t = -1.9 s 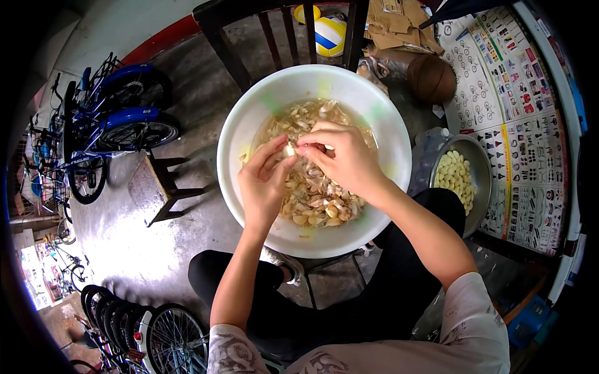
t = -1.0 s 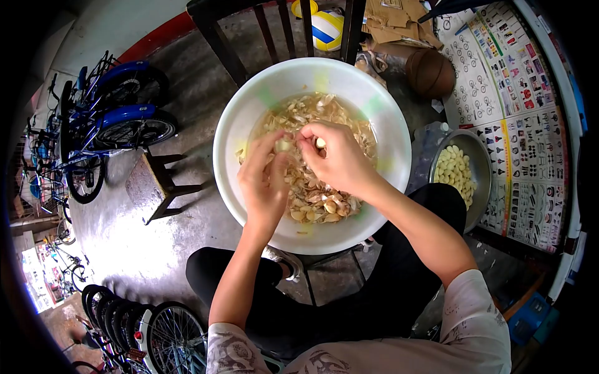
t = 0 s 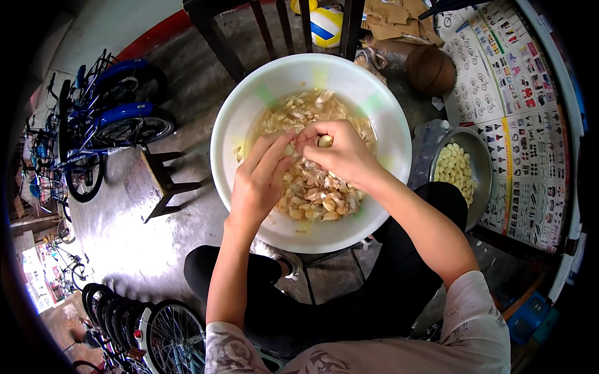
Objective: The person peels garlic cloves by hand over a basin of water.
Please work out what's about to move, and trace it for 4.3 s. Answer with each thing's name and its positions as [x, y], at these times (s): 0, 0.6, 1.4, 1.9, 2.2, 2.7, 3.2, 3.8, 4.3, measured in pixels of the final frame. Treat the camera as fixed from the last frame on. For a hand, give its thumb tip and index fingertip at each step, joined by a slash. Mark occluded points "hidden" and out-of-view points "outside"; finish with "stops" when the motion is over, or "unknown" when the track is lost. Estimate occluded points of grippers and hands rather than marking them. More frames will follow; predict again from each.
pale garlic clove: [289, 149] [251, 132] [294, 151] [290, 150] [289, 145] [271, 130] [287, 140] [287, 149] [277, 144]
left hand: [286, 155]/[292, 133] [256, 132]/[254, 113] [293, 157]/[291, 140] [289, 157]/[290, 142] [290, 152]/[286, 136] [262, 134]/[263, 120] [279, 142]/[281, 129] [280, 144]/[291, 139] [268, 138]/[280, 131]
right hand: [302, 150]/[298, 152] [299, 153]/[299, 151] [305, 147]/[304, 146] [304, 145]/[304, 146] [307, 142]/[306, 144] [308, 143]/[309, 135] [302, 149]/[303, 144] [316, 140]/[319, 140] [329, 160]/[334, 157]

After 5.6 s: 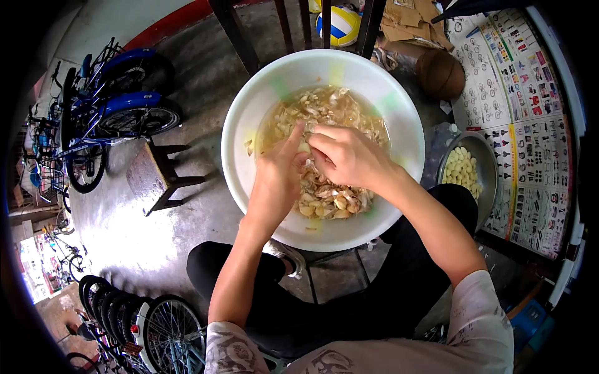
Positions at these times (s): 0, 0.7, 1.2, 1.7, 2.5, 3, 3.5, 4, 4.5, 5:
pale garlic clove: [304, 150] [299, 163] [300, 165] [303, 167] [268, 152] [279, 152] [274, 147] [276, 147] [275, 157] [261, 155]
left hand: [294, 161]/[299, 123] [299, 174]/[304, 139] [293, 170]/[301, 141] [298, 174]/[309, 156] [276, 154]/[277, 144] [289, 159]/[295, 144] [285, 153]/[286, 139] [305, 156]/[299, 143] [297, 153]/[294, 146] [281, 151]/[277, 150]
right hand: [320, 154]/[321, 151] [317, 168]/[317, 164] [314, 170]/[322, 168] [315, 172]/[322, 171] [339, 110]/[324, 108] [312, 154]/[303, 155] [325, 140]/[313, 130] [312, 139]/[298, 139] [314, 152]/[298, 146] [323, 149]/[301, 140]

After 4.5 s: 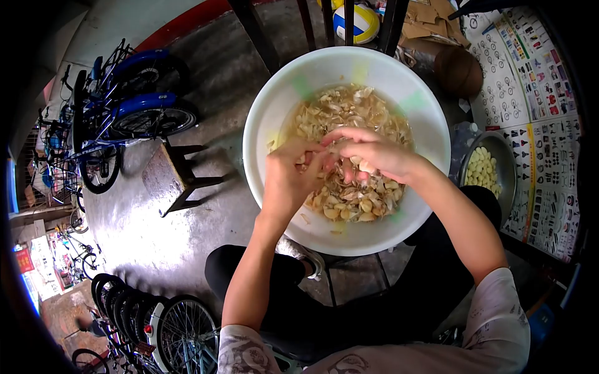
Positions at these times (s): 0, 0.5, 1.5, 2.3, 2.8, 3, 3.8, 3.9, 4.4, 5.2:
pale garlic clove: [301, 159] [286, 157] hidden hidden hidden hidden hidden hidden hidden hidden
peeled garlic clove: [356, 160] [351, 151] hidden hidden hidden hidden hidden hidden hidden [376, 153]
garlic clove with brownish skin: [367, 166] [363, 160] [335, 141] [342, 150] [331, 154] [330, 155] [332, 160] [332, 160] [331, 156] [335, 155]
left hand: [324, 155]/[321, 148] [307, 153]/[303, 151] [333, 151]/[334, 139] [338, 156]/[343, 136] [324, 161]/[333, 139] [329, 161]/[334, 140] [328, 160]/[335, 146] [328, 160]/[337, 146] [326, 160]/[336, 139] [323, 158]/[321, 156]
right hand: [342, 154]/[325, 147] [351, 151]/[328, 142] [346, 118]/[339, 122] [354, 151]/[356, 149] [344, 161]/[344, 168] [343, 163]/[349, 166] [343, 169]/[354, 170] [345, 165]/[356, 167] [360, 148]/[356, 146] [346, 155]/[336, 150]

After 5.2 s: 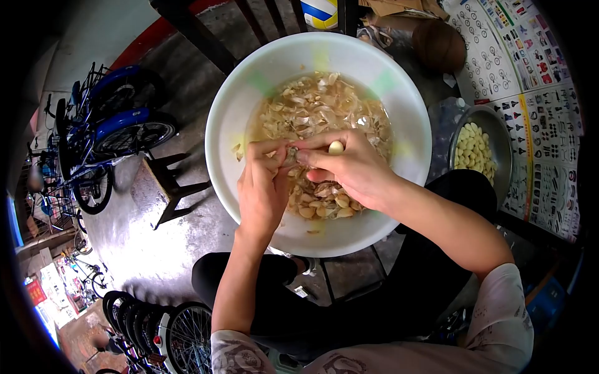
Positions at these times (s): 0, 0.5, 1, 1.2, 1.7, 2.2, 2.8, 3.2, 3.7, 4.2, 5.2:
peeled garlic clove: [336, 148] [335, 149] [337, 145] [339, 142] [337, 139] [332, 143] [337, 146] [328, 143] [321, 140] [328, 138] [338, 131]
garlic clove with brownish skin: [291, 155] [298, 153] [291, 148] [295, 148] [297, 147] [294, 152] [297, 150] [294, 151] [296, 147] [282, 145] [250, 140]
left hand: [282, 159]/[275, 159] [287, 163]/[284, 156] [290, 155]/[280, 150] [289, 157]/[285, 151] [300, 158]/[291, 135] [292, 160]/[292, 141] [288, 160]/[293, 137] [284, 160]/[292, 140] [283, 162]/[292, 135] [277, 153]/[277, 126] [233, 147]/[248, 123]
right hand: [300, 155]/[292, 150] [304, 156]/[296, 152] [304, 151]/[294, 144] [307, 149]/[299, 141] [310, 142]/[302, 126] [306, 146]/[298, 138] [305, 148]/[297, 140] [300, 150]/[295, 147] [302, 142]/[293, 139] [297, 137]/[288, 138] [301, 136]/[295, 134]

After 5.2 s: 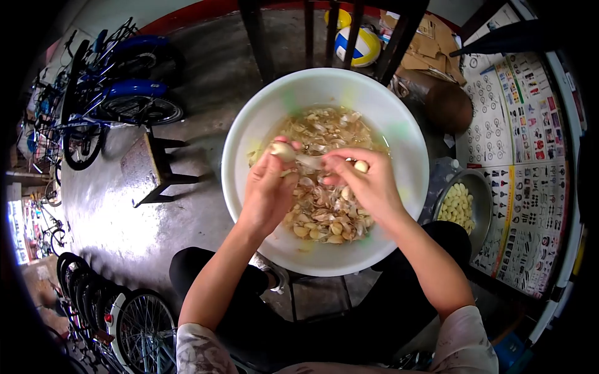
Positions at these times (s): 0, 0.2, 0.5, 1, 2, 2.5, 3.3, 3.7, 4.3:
pale garlic clove: hidden [284, 175] hidden hidden hidden hidden [281, 184] [285, 184] [292, 185]
peeled garlic clove: [360, 166] [360, 165] [347, 172] [350, 175] [338, 190] [329, 194] [339, 195] [338, 192] [340, 186]
garlic clove with brownish skin: [283, 151] [306, 166] [306, 171] [315, 170] [304, 169] [307, 171] [285, 161] [303, 173] [304, 176]
left hand: [267, 153]/[282, 135] [316, 181]/[313, 160] [309, 183]/[310, 157] [304, 175]/[313, 157] [302, 179]/[309, 154] [298, 180]/[309, 157] [280, 160]/[298, 146] [300, 178]/[314, 161] [311, 187]/[309, 166]
right hand: [328, 162]/[322, 158] [332, 151]/[327, 141] [315, 167]/[308, 158] [323, 173]/[313, 161] [313, 178]/[320, 166] [319, 181]/[321, 176] [324, 189]/[325, 184] [326, 181]/[325, 178] [312, 184]/[312, 168]

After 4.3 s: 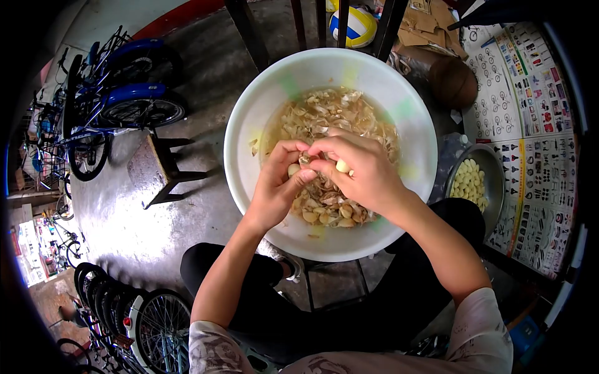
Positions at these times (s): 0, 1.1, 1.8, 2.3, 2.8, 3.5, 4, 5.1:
pale garlic clove: [294, 169] [290, 173] [284, 171] [286, 176] [284, 178] [282, 175] [276, 175] [274, 178]
peeled garlic clove: [343, 165] [340, 172] [350, 165] [352, 165] [351, 164] [340, 167] [362, 163] [351, 180]
left hand: [313, 170]/[310, 148] [315, 175]/[314, 153] [311, 173]/[302, 156] [316, 184]/[302, 169] [318, 181]/[311, 164] [312, 175]/[313, 156] [300, 169]/[301, 150] [319, 187]/[301, 163]
right hand: [313, 166]/[312, 149] [324, 168]/[327, 161] [315, 167]/[310, 152] [321, 175]/[325, 166] [320, 174]/[325, 165] [318, 172]/[325, 164] [325, 169]/[327, 160] [324, 172]/[319, 165]

